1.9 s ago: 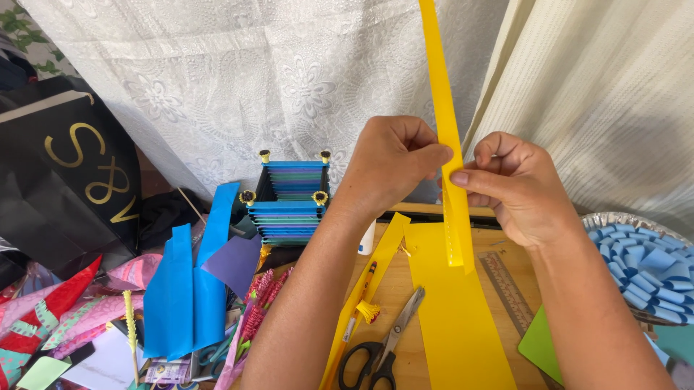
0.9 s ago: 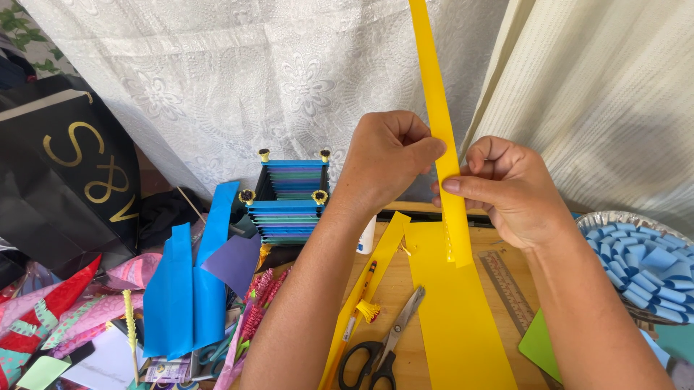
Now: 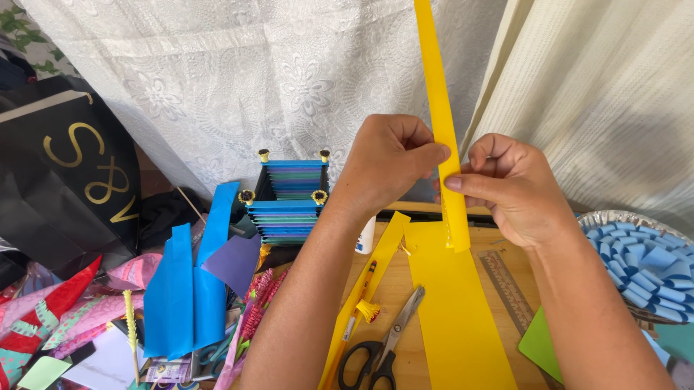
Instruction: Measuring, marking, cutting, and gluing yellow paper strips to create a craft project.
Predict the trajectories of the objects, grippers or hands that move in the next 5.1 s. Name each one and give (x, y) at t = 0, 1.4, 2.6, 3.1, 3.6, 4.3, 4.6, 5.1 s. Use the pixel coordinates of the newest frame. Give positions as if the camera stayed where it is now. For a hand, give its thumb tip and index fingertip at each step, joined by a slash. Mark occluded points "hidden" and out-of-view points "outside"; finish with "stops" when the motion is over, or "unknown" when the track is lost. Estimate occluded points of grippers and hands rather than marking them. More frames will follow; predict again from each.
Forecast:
long folded yellow paper strip: (440, 110) (439, 96) (438, 80) (427, 75) (414, 77) (514, 72) (567, 78) (518, 111)
left hand: (443, 150)/(432, 165) (442, 152)/(433, 168) (446, 148)/(434, 168) (439, 139)/(430, 156) (429, 131)/(420, 149) (480, 196)/(473, 199) (458, 251)/(457, 254) (452, 222)/(451, 219)
right hand: (451, 183)/(476, 171) (453, 179)/(475, 170) (452, 184)/(478, 172) (447, 193)/(473, 178) (453, 216)/(458, 185) (482, 142)/(480, 143) (530, 116)/(540, 123) (455, 194)/(456, 198)

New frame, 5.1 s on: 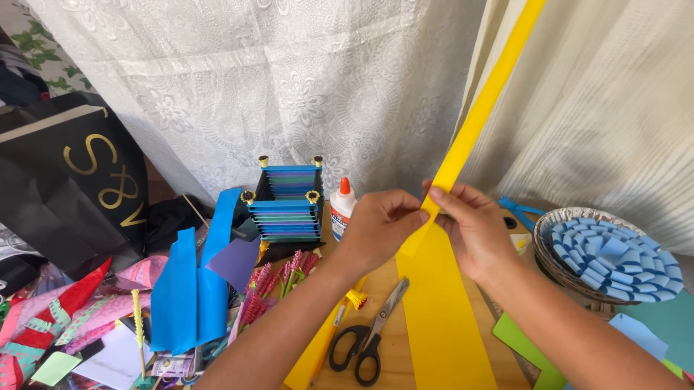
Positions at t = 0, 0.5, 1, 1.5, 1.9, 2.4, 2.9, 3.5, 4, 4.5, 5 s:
long folded yellow paper strip: (477, 119) (471, 210) (441, 267) (435, 262) (433, 246) (506, 265) (540, 272) (509, 314) (489, 322) (470, 317) (481, 314)
left hand: (425, 214)/(426, 213) (413, 270)/(408, 282) (378, 319)/(381, 323) (343, 311)/(351, 306) (352, 263)/(351, 262) (394, 268)/(388, 280) (348, 260)/(347, 276) (400, 255)/(398, 249) (392, 217)/(377, 204) (417, 239)/(402, 223) (406, 205)/(385, 183)
right hand: (427, 190)/(429, 194) (444, 232)/(445, 228) (495, 210)/(495, 204) (526, 219)/(521, 214) (486, 250)/(499, 236) (432, 270)/(434, 275) (488, 276)/(489, 280) (477, 298)/(487, 313) (442, 292)/(446, 297) (443, 289)/(453, 296) (463, 290)/(471, 298)

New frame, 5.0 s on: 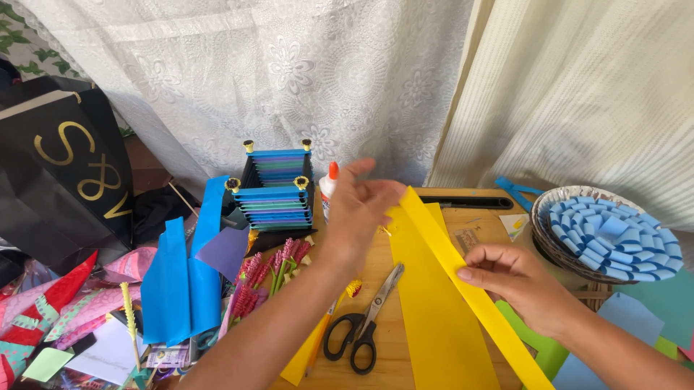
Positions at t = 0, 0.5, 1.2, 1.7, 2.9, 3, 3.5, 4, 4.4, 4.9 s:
long folded yellow paper strip: (477, 298) (446, 289) (437, 261) (427, 244) (442, 238) (448, 240) (503, 292) (512, 309) (522, 253) (545, 284)
left hand: (399, 188)/(376, 166) (441, 199)/(414, 170) (427, 160)/(399, 137) (398, 141)/(375, 120) (407, 140)/(384, 118) (410, 143)/(388, 119) (446, 203)/(426, 173) (415, 218)/(406, 198) (420, 219)/(415, 199) (428, 243)/(422, 221)
right hand: (459, 273)/(467, 281) (430, 216)/(428, 225) (433, 228)/(432, 234) (450, 295)/(451, 301) (507, 352)/(511, 364) (517, 356)/(527, 366) (495, 270)/(472, 281) (455, 267)/(453, 280) (485, 302)/(488, 287) (469, 209)/(434, 237)

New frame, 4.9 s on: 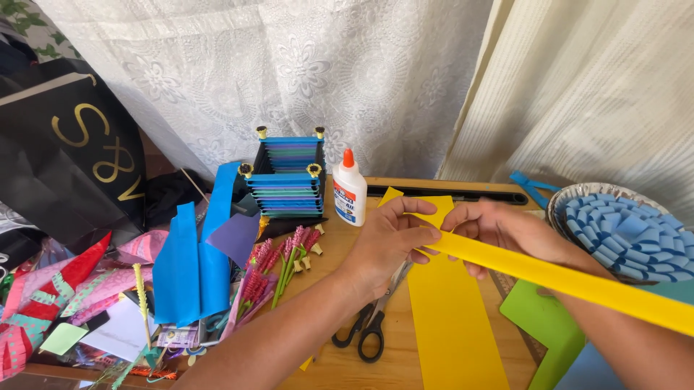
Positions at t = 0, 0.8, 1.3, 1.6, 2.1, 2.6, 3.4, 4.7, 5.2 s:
long folded yellow paper strip: (558, 278) (552, 306) (544, 312) (546, 312) (546, 311) (561, 307) (534, 327) (561, 221) (542, 223)
black-handled scissors: (377, 307) (377, 307) (377, 307) (376, 303) (381, 305) (385, 260) (424, 213) (418, 243) (418, 248)
left hand: (439, 233)/(433, 212) (357, 279)/(370, 267) (352, 269)/(355, 271) (364, 322)/(372, 316) (366, 319)/(371, 307) (390, 301)/(386, 270) (436, 250)/(429, 220) (422, 286)/(419, 235) (421, 291)/(419, 233)
right hand: (483, 201)/(445, 228) (458, 264)/(444, 261) (448, 279)/(431, 268) (450, 278)/(432, 268) (456, 277)/(440, 265) (487, 274)/(461, 257) (464, 241)/(436, 262) (445, 210)/(448, 206) (444, 219)/(452, 205)

